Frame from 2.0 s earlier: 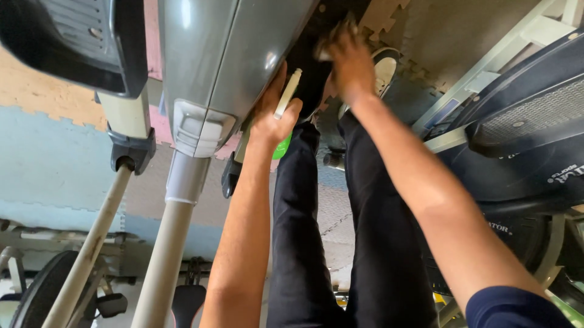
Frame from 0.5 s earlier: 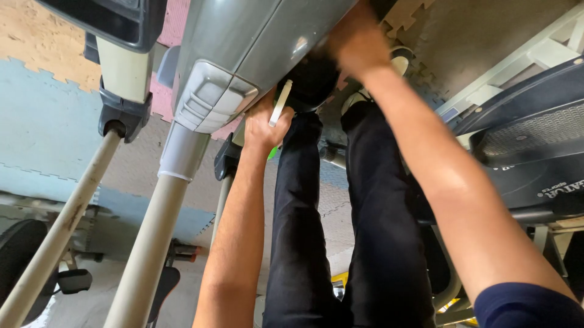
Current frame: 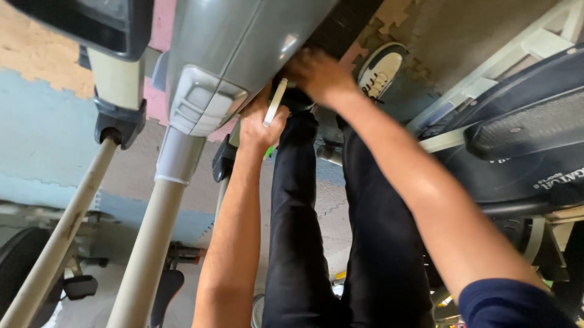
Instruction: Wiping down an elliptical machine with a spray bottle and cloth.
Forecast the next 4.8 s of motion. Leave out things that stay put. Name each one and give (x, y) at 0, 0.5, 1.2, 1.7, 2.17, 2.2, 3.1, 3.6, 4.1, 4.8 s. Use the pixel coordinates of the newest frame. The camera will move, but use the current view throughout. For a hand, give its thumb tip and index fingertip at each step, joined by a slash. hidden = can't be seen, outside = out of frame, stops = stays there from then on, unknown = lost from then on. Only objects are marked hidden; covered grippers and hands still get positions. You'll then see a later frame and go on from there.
green spray bottle with white nozzle: (272, 124) (280, 125) (275, 126) (269, 140) (290, 115) (290, 115) (293, 102) (297, 101) (314, 105) outside
dirty gray cleaning cloth: (297, 66) hidden hidden (331, 50) (330, 100) (325, 103) (324, 30) (323, 40) (358, 56) (485, 200)
left hand: (282, 108)/(269, 77) (290, 112)/(277, 70) (285, 114)/(267, 81) (281, 133)/(259, 94) (309, 117)/(311, 84) (310, 116)/(312, 84) (304, 96)/(299, 67) (310, 95)/(305, 65) (326, 102)/(323, 70) outside
right hand: (303, 84)/(288, 72) (307, 11)/(315, 12) (286, 33)/(288, 29) (342, 44)/(332, 36) (341, 96)/(335, 88) (340, 100)/(332, 93) (330, 47)/(314, 30) (328, 59)/(320, 43) (357, 83)/(352, 64) (517, 208)/(502, 180)

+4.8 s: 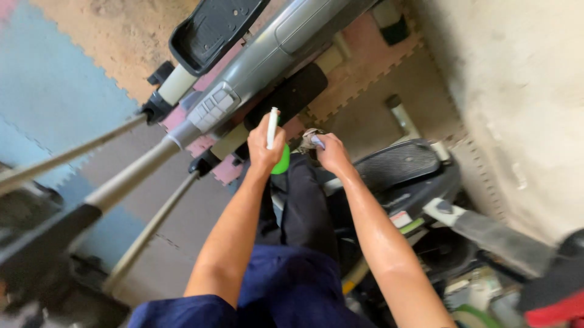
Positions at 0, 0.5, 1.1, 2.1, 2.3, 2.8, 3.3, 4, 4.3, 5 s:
green spray bottle with white nozzle: (276, 146) (248, 194) (178, 218) (227, 227) (256, 238) (289, 246) (301, 178) (308, 130) (305, 130) (312, 126)
dirty gray cleaning cloth: (310, 141) (330, 145) (263, 99) (215, 117) (233, 144) (234, 155) (263, 118) (280, 85) (286, 75) (286, 68)
left hand: (280, 129)/(277, 113) (249, 173)/(242, 154) (166, 198)/(150, 173) (208, 218)/(186, 206) (242, 232)/(220, 222) (275, 234)/(258, 229) (294, 174)/(283, 177) (297, 124)/(288, 126) (292, 124)/(282, 125) (296, 119)/(290, 122)
right hand: (319, 145)/(316, 135) (337, 146)/(336, 131) (271, 96)/(260, 77) (216, 111)/(200, 109) (233, 138)/(216, 138) (241, 149)/(227, 151) (279, 115)/(273, 120) (258, 95)/(257, 90) (304, 74)/(295, 80) (304, 69)/(292, 73)

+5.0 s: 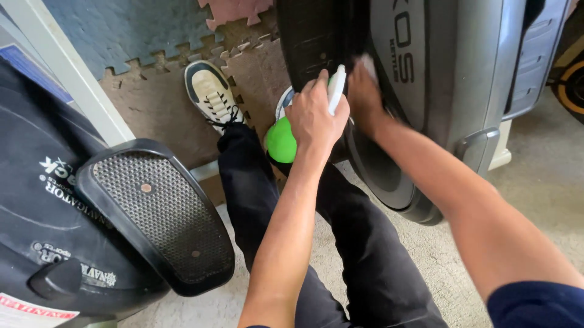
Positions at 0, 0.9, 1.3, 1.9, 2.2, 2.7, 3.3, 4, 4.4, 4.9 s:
green spray bottle with white nozzle: (305, 118) (305, 111) (304, 92) (309, 43) (308, 32) (300, 36) (284, 27) (281, 18) (276, 9) (282, 7)
dirty gray cleaning cloth: (366, 69) (396, 106) (395, 40) outside outside outside outside outside outside outside
left hand: (338, 95)/(323, 70) (342, 87)/(325, 60) (338, 68)/(324, 47) (344, 10)/outside outside outside outside outside outside outside
right hand: (352, 97)/(351, 72) (387, 126)/(385, 101) outside outside outside outside outside unknown

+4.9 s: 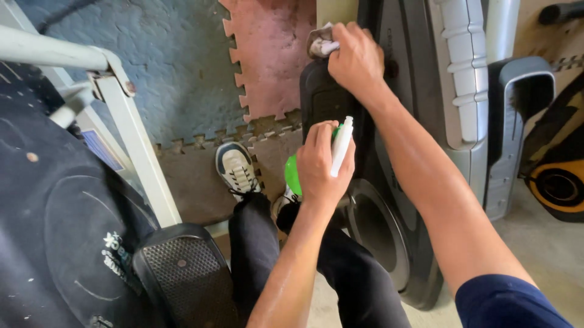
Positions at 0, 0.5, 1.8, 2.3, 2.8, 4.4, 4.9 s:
green spray bottle with white nozzle: (318, 162) (321, 169) (328, 113) outside outside hidden hidden
dirty gray cleaning cloth: (323, 43) (322, 58) (371, 50) outside hidden hidden hidden
left hand: (349, 137)/(336, 124) (348, 138)/(337, 132) (352, 88)/(345, 70) outside unknown
right hand: (341, 45)/(336, 29) (342, 64)/(331, 55) (381, 60)/(377, 67) outside unknown

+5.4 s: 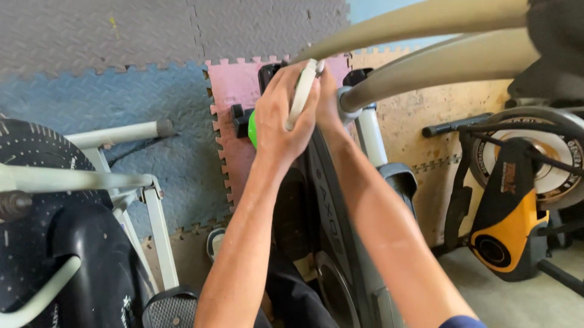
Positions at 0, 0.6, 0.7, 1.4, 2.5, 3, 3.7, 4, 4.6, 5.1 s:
green spray bottle with white nozzle: (280, 110) (304, 107) (293, 109) (254, 141) (230, 159) (227, 169) (230, 171) (238, 174) (249, 181) (252, 176)
dirty gray cleaning cloth: (321, 67) (398, 47) (364, 48) (289, 91) (265, 109) (270, 122) (274, 133) (275, 137) (288, 175) (273, 144)
left hand: (313, 83)/(309, 64) (338, 92)/(336, 59) (330, 88)/(323, 60) (271, 121)/(268, 110) (244, 143)/(237, 130) (241, 151)/(236, 140) (245, 155)/(240, 144) (255, 159)/(251, 147) (267, 166)/(263, 155) (269, 159)/(264, 150)
right hand: (305, 71)/(303, 65) (396, 49)/(431, 33) (356, 54)/(404, 31) (281, 95)/(289, 89) (264, 117)/(262, 106) (273, 132)/(264, 119) (275, 147)/(269, 137) (272, 154)/(269, 144) (291, 194)/(283, 179) (274, 152)/(273, 139)

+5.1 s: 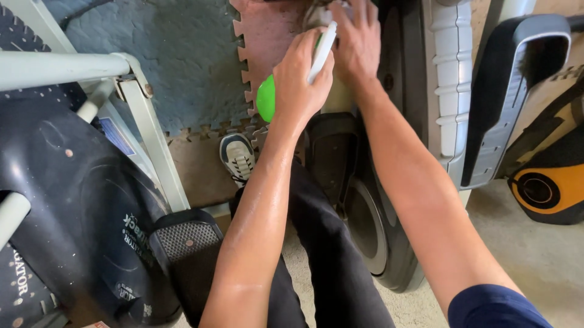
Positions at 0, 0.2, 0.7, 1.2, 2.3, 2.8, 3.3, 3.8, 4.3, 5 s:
green spray bottle with white nozzle: (294, 77) (294, 78) (248, 60) (243, 50) (238, 45) (237, 46) (243, 50) (245, 66) (277, 168) outside
dirty gray cleaning cloth: (328, 16) (344, 11) (274, 0) hidden (284, 7) hidden hidden hidden (325, 128) (383, 321)
left hand: (328, 50)/(321, 28) (326, 52)/(320, 32) (269, 25)/(258, 6) (266, 21)/(259, 1) (258, 17)/outside (258, 14)/outside (264, 21)/(255, 1) (266, 34)/(256, 15) (307, 144)/(300, 117) outside
right hand: (327, 33)/(331, 6) (341, 26)/(351, 2) (283, 8)/(284, 2) outside (278, 16)/(279, 6) (273, 11)/(278, 14) (279, 13)/(285, 12) (261, 48)/(262, 37) (325, 128)/(330, 101) outside/(376, 290)

